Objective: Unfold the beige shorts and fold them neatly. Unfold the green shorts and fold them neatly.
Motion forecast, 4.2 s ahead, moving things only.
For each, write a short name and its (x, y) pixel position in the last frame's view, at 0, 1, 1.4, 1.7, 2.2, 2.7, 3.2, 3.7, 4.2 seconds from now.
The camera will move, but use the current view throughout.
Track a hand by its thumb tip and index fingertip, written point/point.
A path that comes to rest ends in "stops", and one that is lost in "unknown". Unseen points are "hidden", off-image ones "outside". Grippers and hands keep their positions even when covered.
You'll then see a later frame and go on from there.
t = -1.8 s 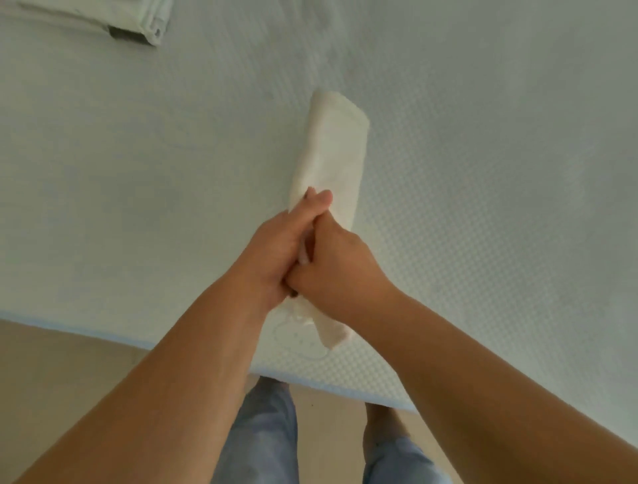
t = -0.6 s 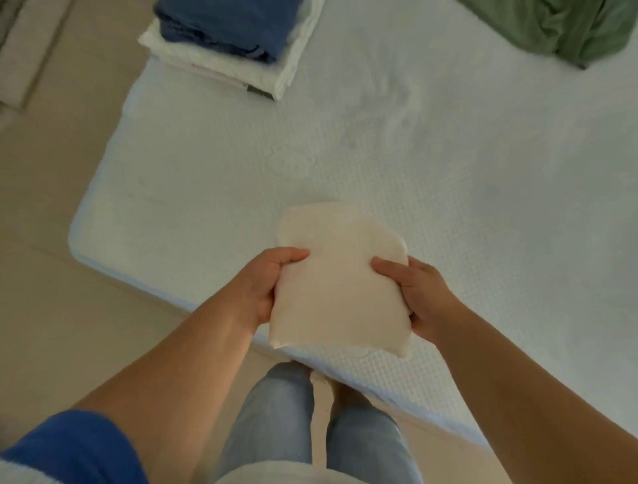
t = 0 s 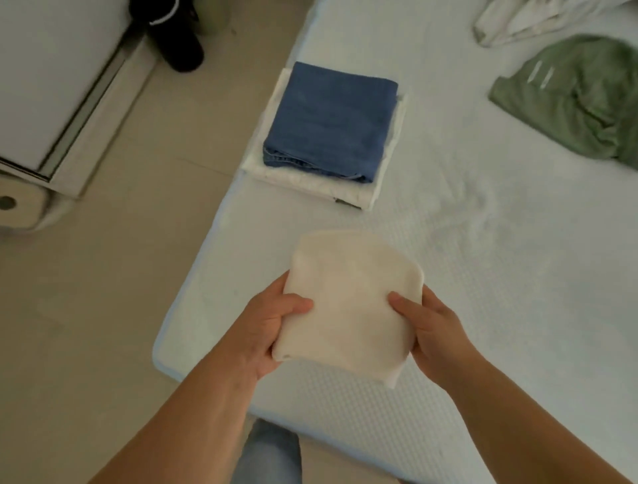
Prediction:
beige shorts: (349, 304) (333, 119) (326, 115) (336, 109) stops
green shorts: (578, 98) (578, 98) (578, 98) (578, 98) (578, 98) (582, 98) (560, 140) (530, 286) (544, 369)
left hand: (316, 315)/(328, 274) (291, 116)/(288, 101) (275, 125)/(285, 116) (305, 149)/(317, 146) (481, 210)/(480, 191) (500, 216)/(488, 191) (500, 212)/(492, 186) (628, 373)/(581, 360) outside
right hand: (392, 298)/(387, 278) (346, 125)/(376, 120) (337, 146)/(362, 136) (389, 204)/(407, 190) (549, 246)/(567, 234) (608, 159)/(629, 153) (557, 220)/(561, 224) (553, 378)/(549, 340) outside

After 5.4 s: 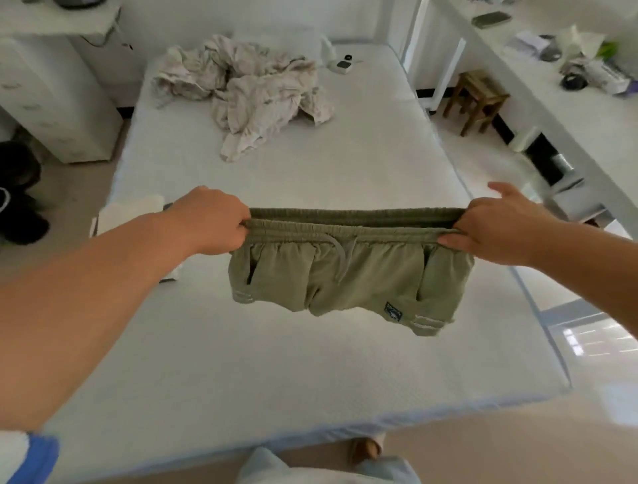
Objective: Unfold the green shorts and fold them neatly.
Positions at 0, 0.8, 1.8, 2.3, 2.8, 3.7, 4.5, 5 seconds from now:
green shorts: (349, 264) (380, 264) (382, 282) (307, 282) (265, 305) (268, 296) (263, 297) (253, 282)
left hand: (250, 217)/(239, 230) (298, 252)/(272, 269) (300, 302)/(304, 298) (253, 312)/(256, 308) (211, 350)/(213, 350) (230, 354)/(230, 355) (218, 359)/(219, 355) (215, 313)/(221, 313)
right hand: (438, 233)/(450, 240) (470, 197)/(480, 190) (426, 236)/(424, 225) (287, 207)/(288, 207) (207, 254)/(202, 250) (290, 374)/(292, 343) (290, 368)/(285, 362) (284, 311)/(281, 308)

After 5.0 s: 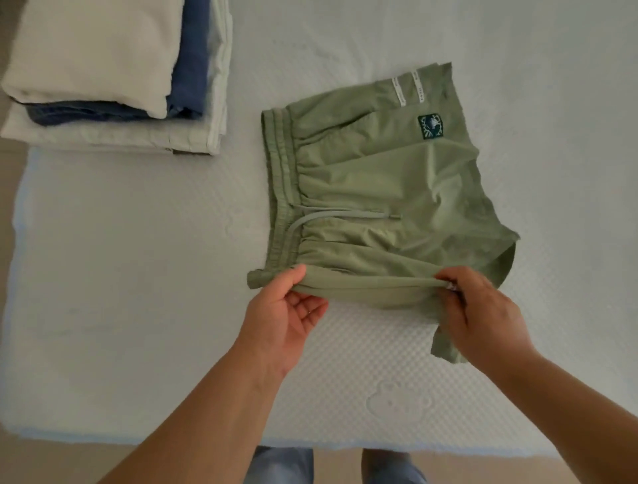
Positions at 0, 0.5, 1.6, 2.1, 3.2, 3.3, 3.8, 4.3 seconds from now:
green shorts: (384, 205) (398, 164) (388, 159) (385, 155) (402, 158) (402, 160) (391, 159) (394, 154)
left hand: (309, 265)/(317, 262) (309, 89)/(320, 103) (346, 164)/(332, 123) (395, 246)/(397, 220) (422, 234)/(434, 200) (424, 239)/(437, 203) (435, 257)/(442, 236) (463, 212)/(451, 225)
right hand: (445, 284)/(436, 274) (417, 73)/(414, 59) (409, 186)/(415, 151) (471, 259)/(469, 256) (450, 244)/(462, 242) (447, 242)/(456, 243) (468, 278)/(476, 252) (486, 217)/(478, 212)

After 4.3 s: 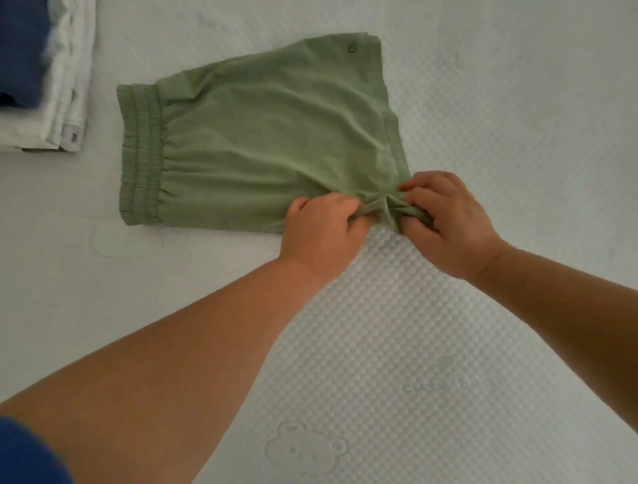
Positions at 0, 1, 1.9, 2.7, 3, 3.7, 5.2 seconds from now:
green shorts: (274, 140) (269, 133) (309, 183) (308, 185) (306, 184) (300, 182) (209, 173)
left hand: (370, 213)/(358, 229) (349, 134)/(351, 159) (368, 210)/(362, 216) (378, 258)/(390, 239) (372, 281)/(375, 237) (364, 235)/(376, 217) (169, 180)/(152, 175)
right hand: (397, 218)/(397, 211) (385, 124)/(388, 150) (400, 221)/(409, 233) (382, 281)/(394, 233) (417, 246)/(445, 225) (377, 203)/(379, 192) (241, 220)/(276, 204)

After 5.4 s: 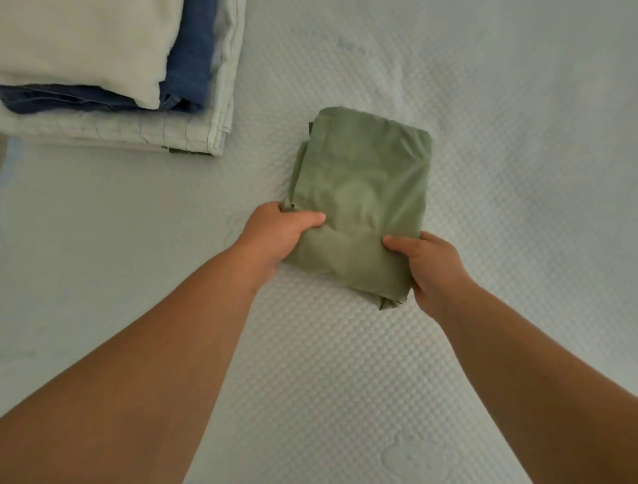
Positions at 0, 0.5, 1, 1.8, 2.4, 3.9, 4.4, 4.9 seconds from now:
beige shorts: (88, 42) (88, 42) (88, 42) (88, 42) (88, 42) (70, 333) hidden hidden
green shorts: (359, 205) (258, 306) outside outside outside (109, 216) hidden hidden
folded blue garment: (189, 62) (189, 62) (189, 62) (189, 62) (189, 62) (229, 193) (158, 419) hidden
folded white checked garment: (135, 130) (135, 130) (135, 130) (135, 130) (135, 130) (210, 362) outside outside
left hand: (324, 215)/(314, 211) (182, 309)/(218, 273) outside outside outside outside/(41, 172) unknown
right hand: (381, 239)/(387, 232) (331, 296)/(333, 266) (4, 28)/outside outside outside (137, 236)/(208, 239) unknown

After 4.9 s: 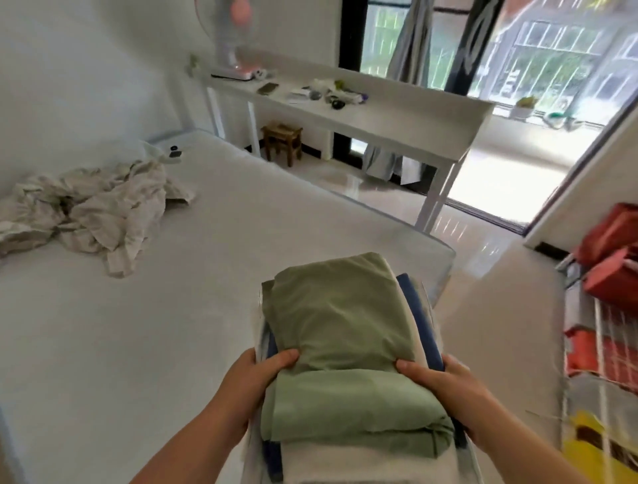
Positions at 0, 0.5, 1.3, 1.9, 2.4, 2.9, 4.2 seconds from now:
beige shorts: (364, 462) (589, 422) (596, 245) (556, 175) (515, 138) (504, 98) (462, 102)
green shorts: (349, 354) (564, 329) (590, 204) (525, 148) (485, 116) (474, 81) (442, 87)
folded blue garment: (420, 319) (631, 329) outside (546, 141) (497, 104) (479, 64) (449, 77)
folded white checked garment: (467, 464) (628, 428) (611, 233) (572, 167) (530, 131) (518, 94) (470, 104)
left hand: (303, 355)/(284, 351) (518, 315)/(489, 322) (573, 181)/(534, 199) (523, 143)/(476, 153) (475, 119)/(447, 128) (481, 81)/(450, 96) (448, 87)/(433, 81)
right hand: (388, 371)/(405, 367) (634, 350)/(613, 358) (633, 209)/(622, 228) (550, 145)/(551, 155) (507, 106)/(504, 117) (489, 70)/(482, 81) (457, 84)/(436, 89)

